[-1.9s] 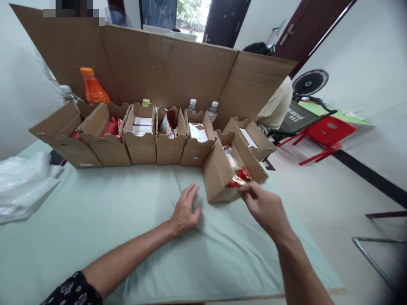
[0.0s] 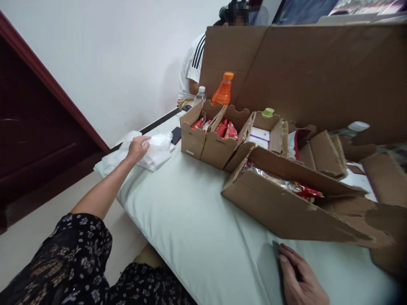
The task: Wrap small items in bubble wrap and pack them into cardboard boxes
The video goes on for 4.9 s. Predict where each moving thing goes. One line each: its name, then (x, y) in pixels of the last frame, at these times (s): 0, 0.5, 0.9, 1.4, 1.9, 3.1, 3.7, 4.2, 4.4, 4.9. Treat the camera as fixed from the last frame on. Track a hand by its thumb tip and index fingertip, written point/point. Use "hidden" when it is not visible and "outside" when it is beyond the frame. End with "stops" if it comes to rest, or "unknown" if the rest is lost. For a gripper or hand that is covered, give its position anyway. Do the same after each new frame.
bubble wrap sheet: (155, 147) (188, 191) (233, 271) (227, 264) (226, 257) (233, 261) (233, 273) (232, 272) (229, 274) (224, 277)
left hand: (148, 143)/(151, 139) (179, 178)/(177, 179) (216, 241)/(212, 223) (210, 237)/(209, 234) (237, 271)/(244, 238) (193, 268)/(210, 265) (207, 245)/(201, 249) (207, 240)/(204, 232) (207, 244)/(203, 244) (205, 247)/(194, 246)
right hand: (281, 255)/(278, 248) (268, 259)/(265, 248) (251, 270)/(241, 265) (283, 277)/(272, 269) (236, 254)/(247, 234) outside outside (271, 304)/(286, 296) (266, 296)/(268, 297) (269, 303)/(273, 304)

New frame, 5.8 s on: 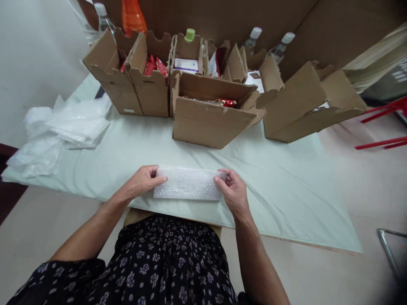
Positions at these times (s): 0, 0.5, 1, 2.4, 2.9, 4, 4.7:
bubble wrap sheet: (189, 183) (178, 185) (178, 181) (176, 171) (175, 186) (307, 108) (228, 125)
left hand: (167, 179)/(162, 181) (174, 203)/(171, 210) (161, 208)/(158, 191) (165, 180)/(164, 175) (181, 190)/(182, 184) (190, 111)/(201, 98) (186, 122)/(194, 121)
right hand: (214, 176)/(215, 173) (194, 185)/(185, 172) (188, 204)/(181, 201) (185, 185)/(180, 178) (189, 194)/(189, 182) (309, 119)/(309, 109) (235, 120)/(235, 123)

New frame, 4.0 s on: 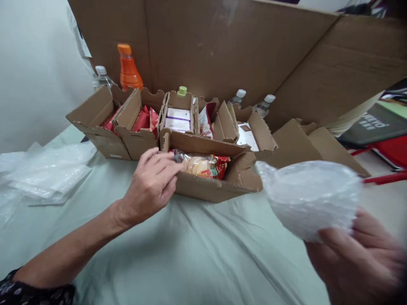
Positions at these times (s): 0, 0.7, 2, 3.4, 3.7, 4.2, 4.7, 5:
cardboard box with rice cracker packet: (207, 171) (203, 172) (212, 206) (312, 255) (310, 222) (289, 195) (296, 200) (288, 186)
cardboard box with white and brown carton: (250, 134) (250, 134) (250, 134) (250, 134) (250, 134) (250, 134) (248, 141) (248, 143)
bubble wrap sheet: (312, 199) (220, 185) (236, 227) hidden hidden hidden hidden hidden
left hand: (174, 179)/(185, 169) (169, 188)/(179, 189) (165, 228)/(165, 205) (226, 218)/(224, 197) (228, 221)/(228, 204) (228, 220)/(230, 206) (247, 164)/(260, 141) (243, 157)/(243, 156)
right hand: (320, 221)/(313, 199) (226, 180)/(227, 186) (235, 240)/(230, 233) (328, 304)/outside (304, 250)/(373, 269) (269, 214)/(333, 230) (277, 218)/(342, 238) (262, 195)/(321, 210)

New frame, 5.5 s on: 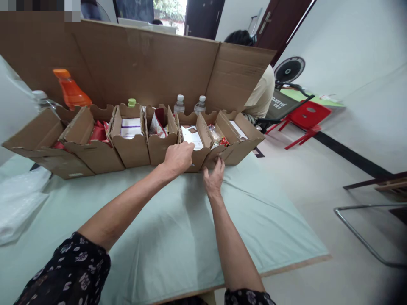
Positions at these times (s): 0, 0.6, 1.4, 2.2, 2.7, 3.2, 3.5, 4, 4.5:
cardboard box with rice cracker packet: (218, 142) (210, 140) stops
cardboard box with white and brown carton: (192, 142) (191, 147) (205, 207) (143, 165) stops
left hand: (186, 153)/(190, 153) (165, 216)/(170, 202) (168, 240)/(159, 205) (128, 203)/(112, 185) (130, 203)/(115, 187) (131, 202)/(115, 187) (131, 202)/(115, 186) (122, 205)/(111, 185) (25, 197)/(16, 185)
right hand: (206, 168)/(216, 157) (194, 159)/(191, 154) (224, 241)/(230, 220) (193, 266)/(177, 259) unknown

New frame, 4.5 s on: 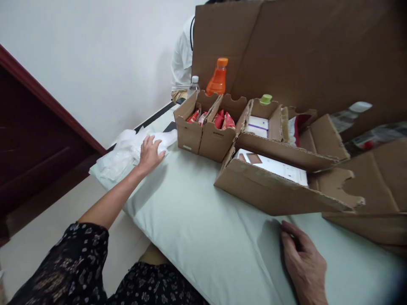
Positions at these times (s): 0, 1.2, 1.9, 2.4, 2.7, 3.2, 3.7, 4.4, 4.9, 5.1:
long bubble wrap sheet: (156, 142) (247, 300) (244, 273) (233, 251) (225, 240) (222, 245) (227, 261) (227, 267) (229, 230) (226, 233)
left hand: (162, 152)/(161, 142) (256, 267)/(232, 251) (205, 214)/(203, 208) (201, 204)/(196, 205) (200, 201)/(197, 202) (190, 222)/(189, 195) (186, 219)/(187, 200) (179, 230)/(181, 212) (183, 204)/(181, 193) (180, 203)/(184, 199)
right hand: (283, 232)/(281, 224) (229, 279)/(228, 246) (305, 303)/(295, 296) (256, 284)/(253, 265) (264, 277)/(251, 267) (256, 271)/(259, 280) (279, 255)/(277, 265) (259, 233)/(255, 242) (242, 240)/(240, 230) (249, 249)/(248, 233)

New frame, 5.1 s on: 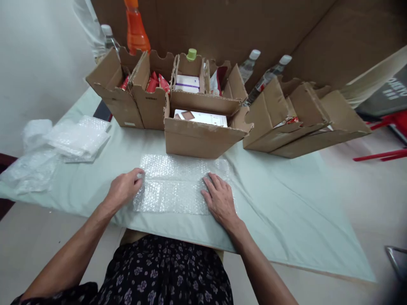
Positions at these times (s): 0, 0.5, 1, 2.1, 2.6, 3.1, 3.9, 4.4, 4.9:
long bubble wrap sheet: (182, 184) (184, 186) (186, 189) (184, 188) (199, 189) (201, 192) (195, 186) (186, 206) (189, 223)
left hand: (139, 179)/(144, 174) (174, 180)/(181, 170) (151, 180)/(144, 162) (159, 209)/(167, 193) (148, 214)/(158, 189) (154, 180)/(153, 182) (154, 174)/(150, 167) (147, 161)/(146, 162) (167, 161)/(169, 162)
right hand: (203, 188)/(202, 177) (196, 184)/(193, 174) (224, 188)/(233, 173) (231, 217)/(222, 212) (254, 218)/(246, 217) (249, 213)/(249, 211) (238, 194)/(242, 189) (218, 227)/(216, 213) (207, 267)/(198, 262)

